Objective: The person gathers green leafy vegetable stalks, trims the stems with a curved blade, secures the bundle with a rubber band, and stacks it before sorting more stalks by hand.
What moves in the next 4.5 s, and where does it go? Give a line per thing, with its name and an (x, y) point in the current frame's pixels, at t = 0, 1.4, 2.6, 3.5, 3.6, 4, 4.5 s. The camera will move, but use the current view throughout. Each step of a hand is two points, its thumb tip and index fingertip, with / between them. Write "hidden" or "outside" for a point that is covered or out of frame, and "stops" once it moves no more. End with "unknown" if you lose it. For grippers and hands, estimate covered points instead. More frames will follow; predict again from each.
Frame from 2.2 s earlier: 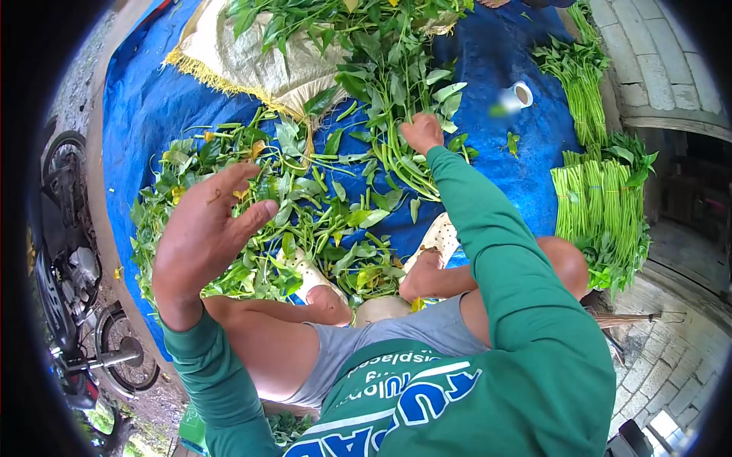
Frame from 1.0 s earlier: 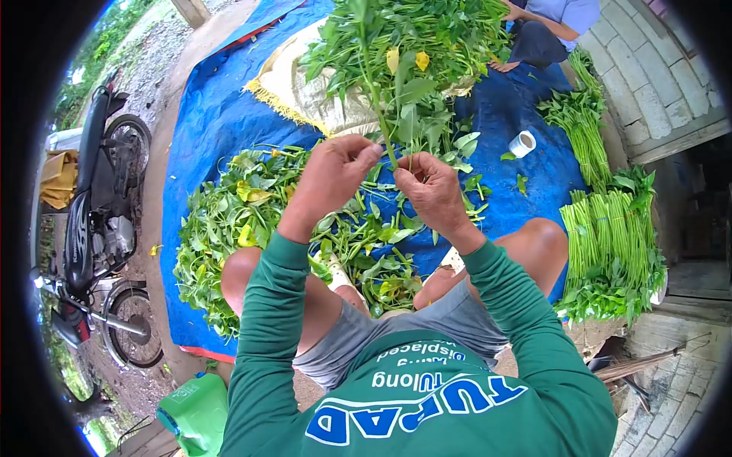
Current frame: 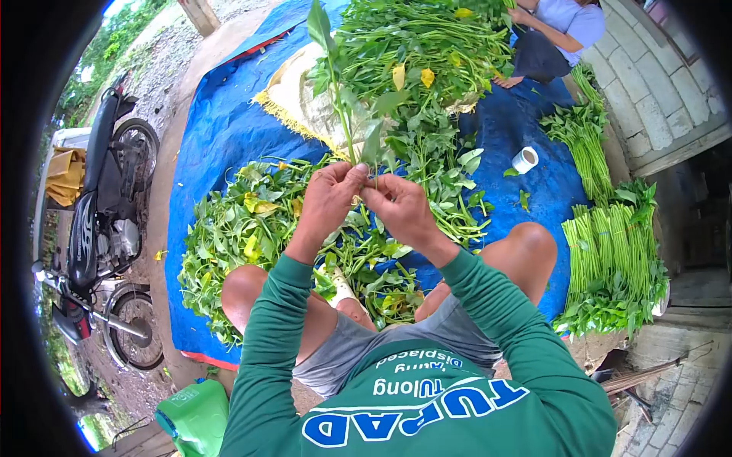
bunch of leafy green stalks: (350, 143) (276, 138) (221, 203) (177, 209) (178, 205) (212, 189) (275, 160)
loose leaf and stem trimmings: (377, 274) (377, 274) (377, 282) (315, 195) (335, 198) (301, 204) hidden
left hand: (367, 167)/(367, 183) (280, 141)/(294, 156) (199, 177)/(208, 170) (163, 195)/(173, 187) (165, 192)/(175, 183) (198, 172)/(210, 163) (269, 135)/(280, 134)
right hand: (366, 194)/(369, 196) (362, 273)/(362, 270) (367, 287)/(392, 275) (322, 192)/(331, 180) (334, 198)/(357, 182) (304, 216)/(308, 215) (433, 213)/(439, 212)

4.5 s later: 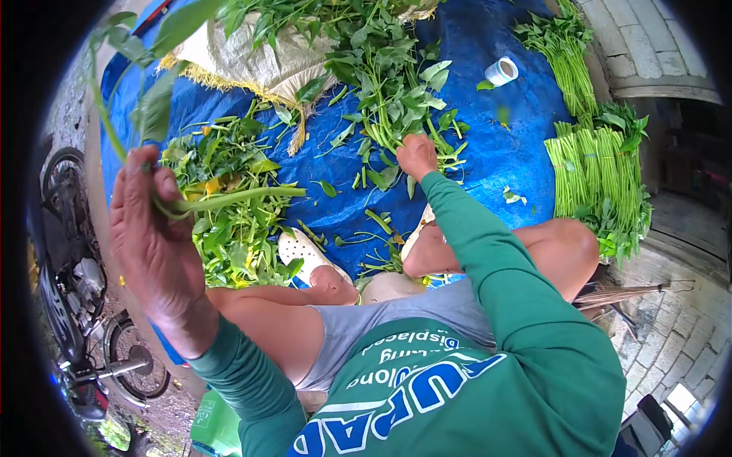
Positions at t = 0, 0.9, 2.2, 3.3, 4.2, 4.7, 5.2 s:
bunch of leafy green stalks: (154, 194) (261, 151) (270, 153) (268, 165) (343, 170) (360, 167) (254, 193)
left hand: (129, 166)/(149, 146) (273, 157)/(298, 173) (285, 162)/(301, 184) (289, 178)/(305, 198) (364, 191)/(369, 200) (377, 206)/(373, 216) (271, 196)/(285, 210)
right hand: (399, 146)/(406, 143) (526, 183)/(515, 164) (404, 155)/(404, 153) (508, 122)/(496, 115) (387, 181)/(396, 166) (382, 152)/(380, 140) (430, 118)/(426, 119)

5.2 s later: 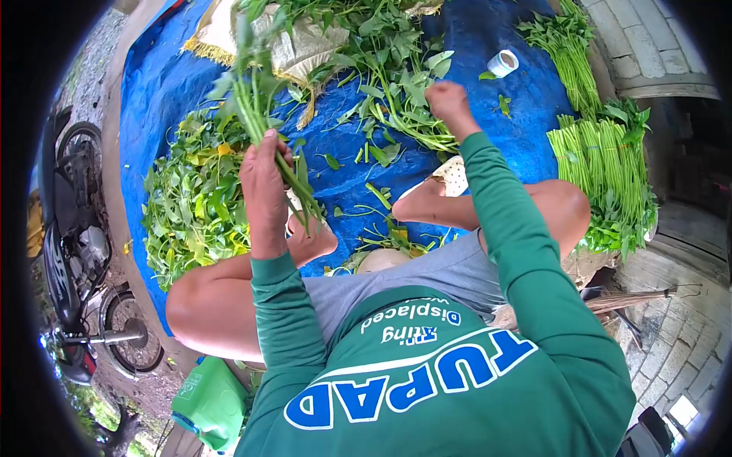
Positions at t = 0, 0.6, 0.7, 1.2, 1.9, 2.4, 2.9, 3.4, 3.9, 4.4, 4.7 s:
bunch of leafy green stalks: (258, 128) (297, 104) (295, 105) (290, 107) (298, 129) (254, 132) (241, 132) (264, 104) (260, 99) (241, 113) (235, 119)
left hand: (272, 131)/(284, 147) (310, 114)/(318, 132) (307, 111)/(315, 130) (311, 115)/(316, 134) (314, 132)/(323, 147) (252, 128)/(264, 136) (247, 126)/(261, 136) (277, 112)/(287, 126) (277, 114)/(286, 127) (262, 117)/(276, 135) (258, 127)/(274, 149)
right hand: (427, 92)/(424, 94) (389, 110)/(396, 109) (392, 108)/(398, 106) (408, 83)/(408, 77) (340, 141)/(332, 121) (375, 213)/(364, 211) (382, 144)/(379, 143) (370, 88)/(372, 90) (359, 83)/(362, 87) (380, 45)/(381, 50) (406, 40)/(405, 43)

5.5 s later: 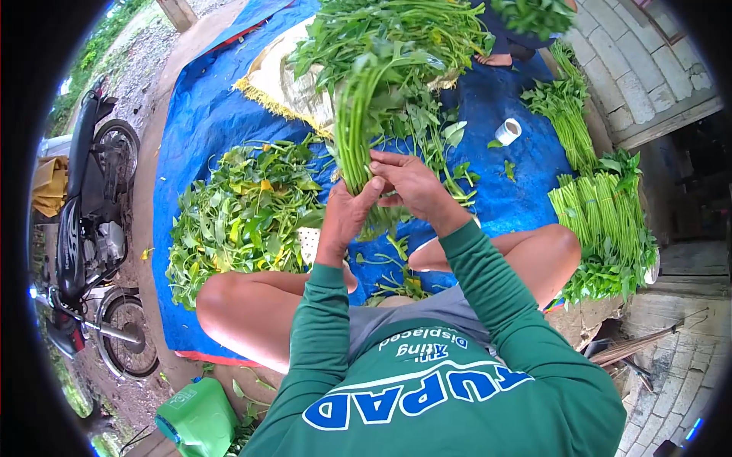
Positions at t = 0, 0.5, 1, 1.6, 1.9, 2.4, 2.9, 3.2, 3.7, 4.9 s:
bunch of leafy green stalks: (356, 154) (307, 170) (311, 165) (288, 157) (318, 157) (353, 168) (432, 126) (336, 158) (309, 170) (271, 179)
left hand: (376, 175)/(379, 171) (318, 172)/(324, 176) (305, 179)/(312, 191) (304, 163)/(304, 166) (344, 174)/(345, 171) (378, 197)/(380, 194) (374, 184)/(356, 159) (358, 170)/(356, 176) (323, 169)/(331, 173) (282, 171)/(296, 166)
right hand: (375, 165)/(366, 158) (416, 193)/(407, 189) (360, 204)/(352, 192) (452, 147)/(447, 149) (440, 154)/(433, 146) (395, 187)/(375, 166) (394, 144)/(395, 138) (350, 141)/(347, 132) (395, 215)/(396, 208) (393, 255)/(400, 243)

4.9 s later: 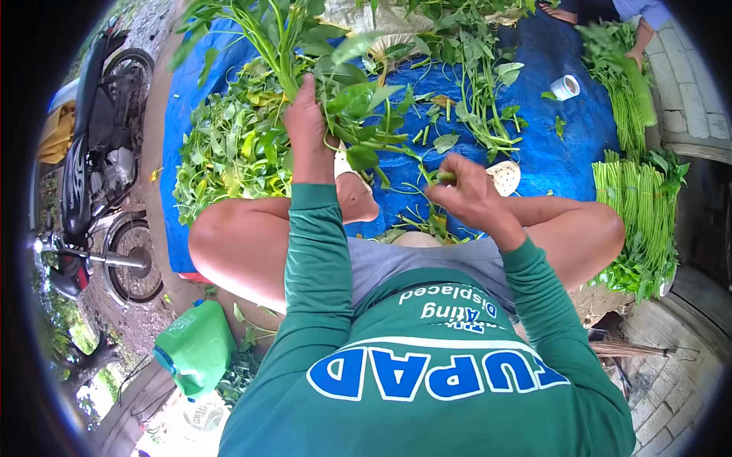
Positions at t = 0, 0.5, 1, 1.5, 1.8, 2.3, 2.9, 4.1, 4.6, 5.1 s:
bunch of leafy green stalks: (293, 86) (324, 86) (357, 71) (314, 80) (336, 78) (293, 85) (360, 81) (383, 96) (384, 109) (392, 112)
left hand: (307, 76)/(325, 73) (337, 81)/(350, 83) (359, 86)/(371, 97) (322, 77)/(333, 94) (341, 78)/(348, 97) (302, 83)/(318, 95) (365, 98)/(377, 112) (390, 105)/(393, 122) (391, 116)/(394, 130) (403, 116)/(409, 127)
right hand: (430, 191)/(440, 178) (383, 188)/(377, 180) (389, 135)/(396, 130) (463, 135)/(466, 138) (398, 170)/(397, 161) (522, 106)/(525, 110) (386, 48)/(388, 50) (484, 103)/(484, 104) (480, 105)/(478, 103) (411, 148)/(410, 142)

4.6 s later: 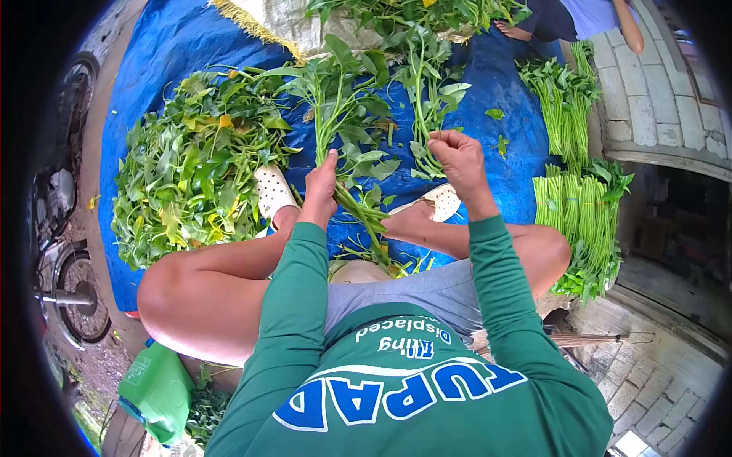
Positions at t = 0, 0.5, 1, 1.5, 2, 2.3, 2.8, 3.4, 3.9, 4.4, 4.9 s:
bunch of leafy green stalks: (326, 139) (336, 146) (310, 126) (332, 115) (330, 128) (329, 126) (342, 131) (340, 124) (349, 132) (311, 133) (301, 125)
left hand: (333, 148)/(335, 161) (347, 151)/(352, 159) (328, 137)/(328, 143) (348, 131)/(346, 139) (345, 147)/(341, 152) (344, 145)/(343, 151) (355, 148)/(355, 154) (357, 142)/(356, 153) (358, 156)/(360, 164) (333, 156)/(335, 160) (322, 136)/(321, 143)
right hand: (431, 142)/(428, 139) (356, 187)/(354, 180) (423, 158)/(425, 155) (465, 124)/(461, 124) (483, 172)/(476, 160) (434, 185)/(428, 172) (380, 190)/(380, 176) (420, 119)/(427, 120) (355, 137)/(353, 145) (318, 133)/(325, 138) (419, 134)/(417, 133)

